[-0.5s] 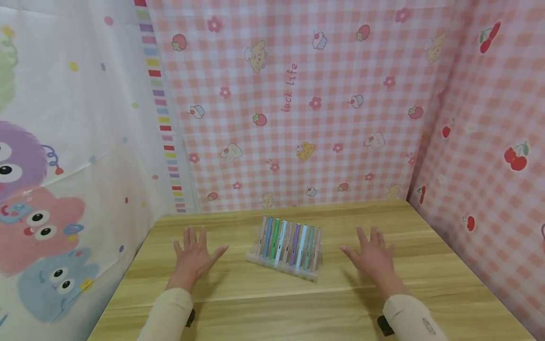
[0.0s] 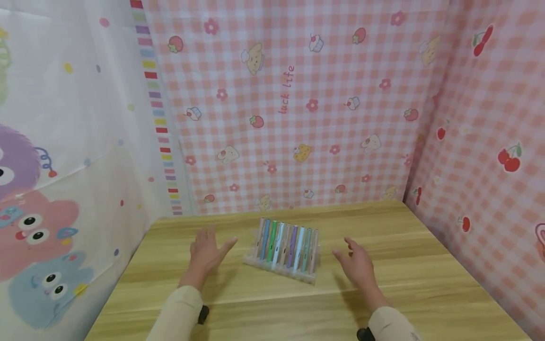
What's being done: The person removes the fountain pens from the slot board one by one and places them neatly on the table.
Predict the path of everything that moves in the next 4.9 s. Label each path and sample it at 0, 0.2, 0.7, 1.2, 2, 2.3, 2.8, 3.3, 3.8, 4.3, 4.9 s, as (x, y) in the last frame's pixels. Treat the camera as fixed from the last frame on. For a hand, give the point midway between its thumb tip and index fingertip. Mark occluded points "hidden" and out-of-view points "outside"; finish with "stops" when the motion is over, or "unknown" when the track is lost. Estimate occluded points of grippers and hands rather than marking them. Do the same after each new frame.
pale pink fountain pen: (259, 239) (259, 239) (259, 239) (259, 239) (260, 239) (258, 237) (236, 233) (225, 250) (225, 258) stops
left hand: (225, 229) (232, 226) (247, 231) (252, 237) (260, 238) (260, 233) (238, 227) (227, 244) (228, 251) (230, 254) (229, 256)
right hand: (336, 242) (327, 250) (314, 265) (312, 270) stops

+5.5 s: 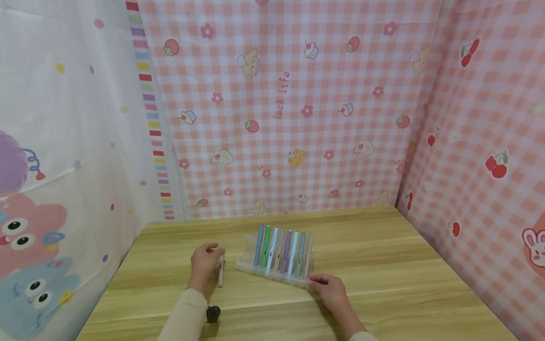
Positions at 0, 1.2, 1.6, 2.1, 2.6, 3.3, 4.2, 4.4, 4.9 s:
blue fountain pen: (259, 245) (259, 245) (258, 245) (259, 245) (247, 236) (214, 243) (208, 265) (210, 268) (217, 268)
left hand: (222, 244) (257, 242) (258, 242) (259, 241) (247, 229) (216, 236) (211, 258) stops

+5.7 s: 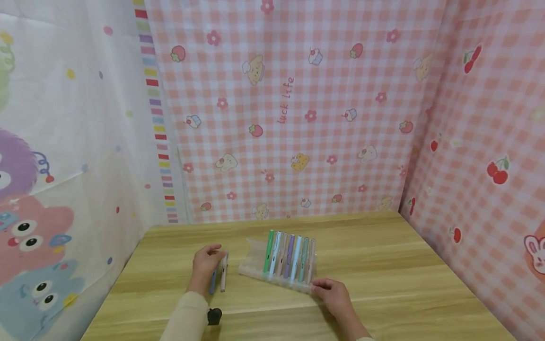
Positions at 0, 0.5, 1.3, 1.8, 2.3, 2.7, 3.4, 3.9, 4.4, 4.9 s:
green fountain pen: (268, 251) (268, 251) (268, 251) (269, 250) (269, 249) (264, 244) (239, 235) (215, 246) (205, 262) (206, 272)
left hand: (224, 246) (240, 241) (264, 247) (268, 249) (268, 247) (263, 239) (239, 229) (215, 239) (206, 256) (207, 264)

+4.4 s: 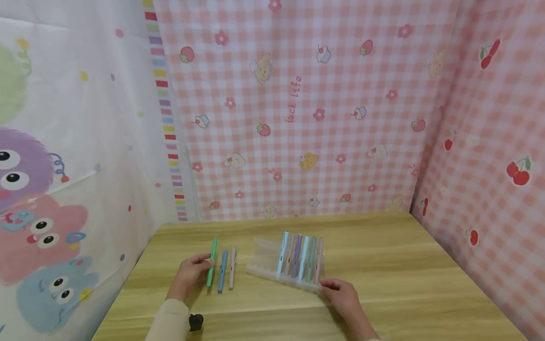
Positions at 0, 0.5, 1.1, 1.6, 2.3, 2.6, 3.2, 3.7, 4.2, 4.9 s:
green fountain pen: (212, 261) (213, 271) stops
left hand: (215, 255) (215, 262) (214, 261) (221, 246) (243, 238) (255, 239) (273, 248) (281, 251) (281, 251) (279, 245)

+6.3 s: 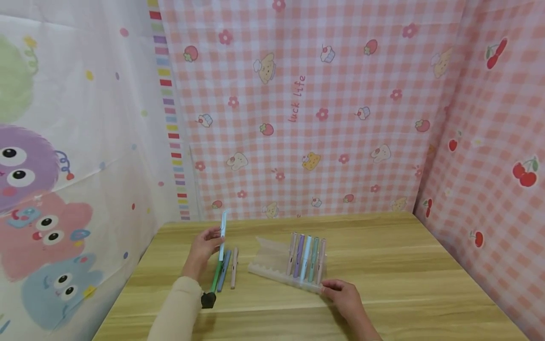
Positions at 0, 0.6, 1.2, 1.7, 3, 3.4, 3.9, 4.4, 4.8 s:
light blue fountain pen: (222, 236) (210, 254) (207, 267) (209, 270) (210, 275) stops
left hand: (224, 230) (212, 248) (211, 260) (213, 262) (220, 245) (232, 241) (258, 240) (278, 248) (288, 250)

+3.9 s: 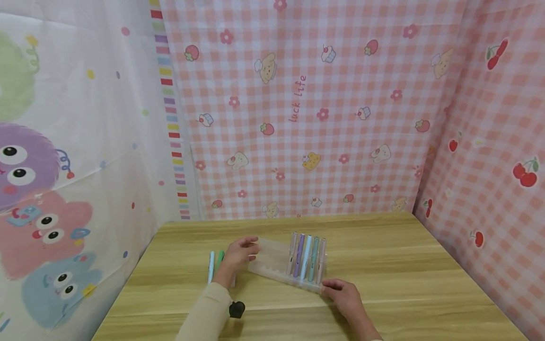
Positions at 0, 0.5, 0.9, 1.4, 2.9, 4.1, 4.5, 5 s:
beige-pink fountain pen: (292, 254) (292, 254) (292, 254) (292, 254) (264, 237) (212, 251) (201, 259) (199, 267)
left hand: (258, 240) (278, 248) (289, 250) (291, 251) (265, 232) (216, 243) (205, 251) (203, 258)

